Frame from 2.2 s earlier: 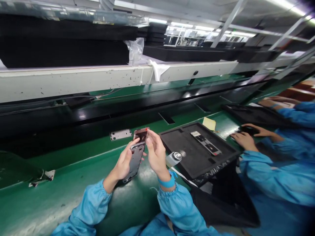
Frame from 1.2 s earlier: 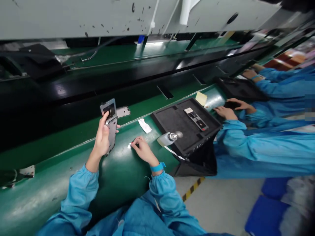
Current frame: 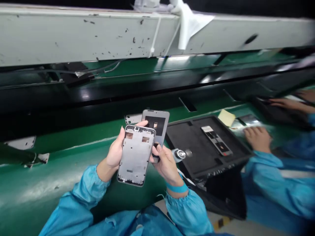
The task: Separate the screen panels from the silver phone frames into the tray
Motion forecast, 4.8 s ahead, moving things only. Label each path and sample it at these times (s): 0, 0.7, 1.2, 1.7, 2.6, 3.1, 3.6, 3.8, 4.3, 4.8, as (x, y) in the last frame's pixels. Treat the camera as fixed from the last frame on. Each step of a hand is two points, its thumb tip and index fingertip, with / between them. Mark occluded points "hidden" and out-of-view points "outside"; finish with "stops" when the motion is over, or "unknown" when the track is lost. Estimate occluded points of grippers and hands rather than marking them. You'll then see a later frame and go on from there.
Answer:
silver phone frame: (136, 156) (112, 167) (114, 139) (117, 141) (118, 143) (118, 145) (127, 148) (128, 146) (120, 140) (133, 166)
black screen panel: (157, 130) (194, 160) (152, 155) (150, 155) (152, 147) (141, 152) (137, 143) (134, 142) (123, 138) (135, 165)
left hand: (123, 122)/(146, 119) (93, 130)/(132, 122) (94, 121)/(112, 107) (101, 127)/(113, 112) (115, 135)/(118, 117) (114, 136)/(119, 119) (132, 142)/(132, 124) (128, 136)/(129, 121) (104, 116)/(126, 113) (128, 134)/(152, 139)
right hand: (156, 144)/(151, 156) (172, 189)/(159, 155) (146, 180)/(146, 154) (147, 180)/(146, 154) (145, 179)/(146, 146) (138, 183)/(139, 149) (130, 166)/(138, 135) (129, 165)/(138, 134) (125, 153)/(127, 130) (152, 142)/(144, 160)

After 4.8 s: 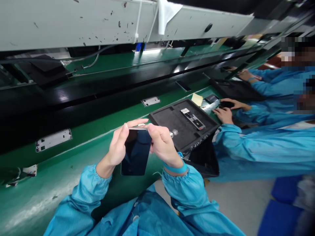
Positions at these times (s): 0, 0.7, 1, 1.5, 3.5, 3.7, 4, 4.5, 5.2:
silver phone frame: (136, 151) (123, 138) (108, 132) (111, 131) hidden hidden hidden hidden hidden
black screen panel: (136, 152) (125, 137) (113, 131) (114, 130) hidden (148, 100) (148, 100) (148, 100) hidden
silver phone frame: (151, 101) (151, 101) (151, 101) (151, 101) (165, 91) (158, 94) (141, 101) (122, 119) (139, 143)
stack of screen panels: (192, 119) (192, 119) (192, 119) (192, 119) (185, 118) (177, 126) (172, 131) (172, 131) hidden
left hand: (126, 122)/(148, 123) (102, 107)/(119, 109) (91, 106)/(97, 101) (91, 107)/(96, 105) (167, 92)/(161, 87) unknown
right hand: (149, 124)/(143, 145) (138, 132)/(132, 145) (128, 145)/(137, 160) (119, 153)/(124, 164) (194, 124)/(190, 114) (185, 119)/(177, 118) (171, 120)/(164, 124) (165, 126)/(171, 124) (177, 120)/(174, 127)

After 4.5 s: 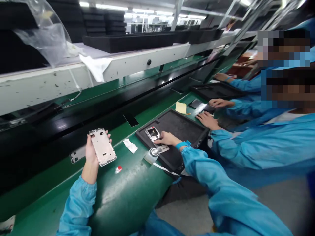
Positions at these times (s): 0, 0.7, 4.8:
silver phone frame: (102, 146) (116, 173) (93, 181)
black screen panel: (154, 135) (140, 142) (96, 143)
left hand: (89, 133)/(103, 130) (98, 153)/(127, 144) (62, 159)/(104, 141)
right hand: (153, 142)/(160, 139) (143, 145)/(148, 149) (111, 159)/(109, 148)

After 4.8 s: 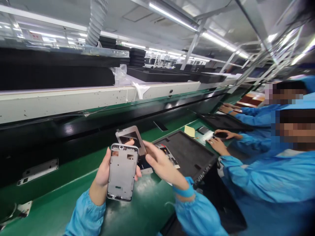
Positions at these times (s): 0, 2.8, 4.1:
silver phone frame: (123, 172) (114, 155) (125, 157)
black screen panel: (132, 140) hidden (134, 159)
left hand: (110, 145)/(134, 141) (96, 142)/(105, 127) (122, 150)/(123, 138)

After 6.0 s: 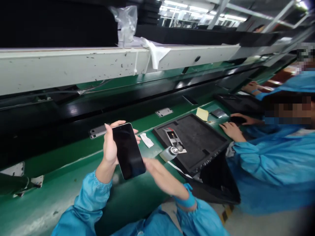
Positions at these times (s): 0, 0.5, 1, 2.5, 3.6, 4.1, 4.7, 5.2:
silver phone frame: (128, 151) (130, 157) (128, 150) hidden hidden hidden hidden hidden
black screen panel: (128, 151) (129, 157) (131, 149) (167, 109) stops
silver phone frame: (164, 112) (164, 112) (164, 112) (164, 112) (126, 126) (113, 141) (116, 140) (122, 144)
left hand: (108, 121)/(127, 123) (132, 142)/(130, 129) (119, 130)/(123, 125) (164, 97)/(159, 97) (136, 106)/(136, 112) (108, 116)/(122, 118) (101, 120)/(123, 119) (112, 120)/(133, 126)
right hand: (145, 158)/(135, 169) (135, 184)/(138, 192) (125, 183)/(125, 190) (181, 140)/(180, 138) unknown

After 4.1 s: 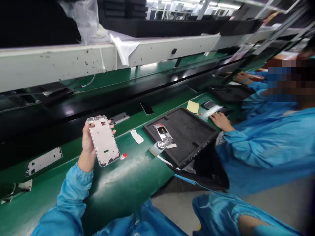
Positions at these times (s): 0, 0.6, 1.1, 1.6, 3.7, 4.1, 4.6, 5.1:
silver phone frame: (103, 140) (106, 140) (113, 143) (126, 162) (116, 159) (114, 162) (115, 145) (109, 142)
black screen panel: hidden hidden (170, 134) (160, 137) (113, 131) (145, 134) (128, 142) (127, 154)
stack of screen panels: (164, 135) (156, 135) (133, 142) stops
left hand: (87, 117)/(103, 118) (83, 121)/(103, 119) (92, 121)/(113, 125) (108, 136)/(135, 136) (80, 133)/(114, 126) (73, 135)/(106, 126) (80, 129)/(98, 118) (72, 130)/(88, 114)

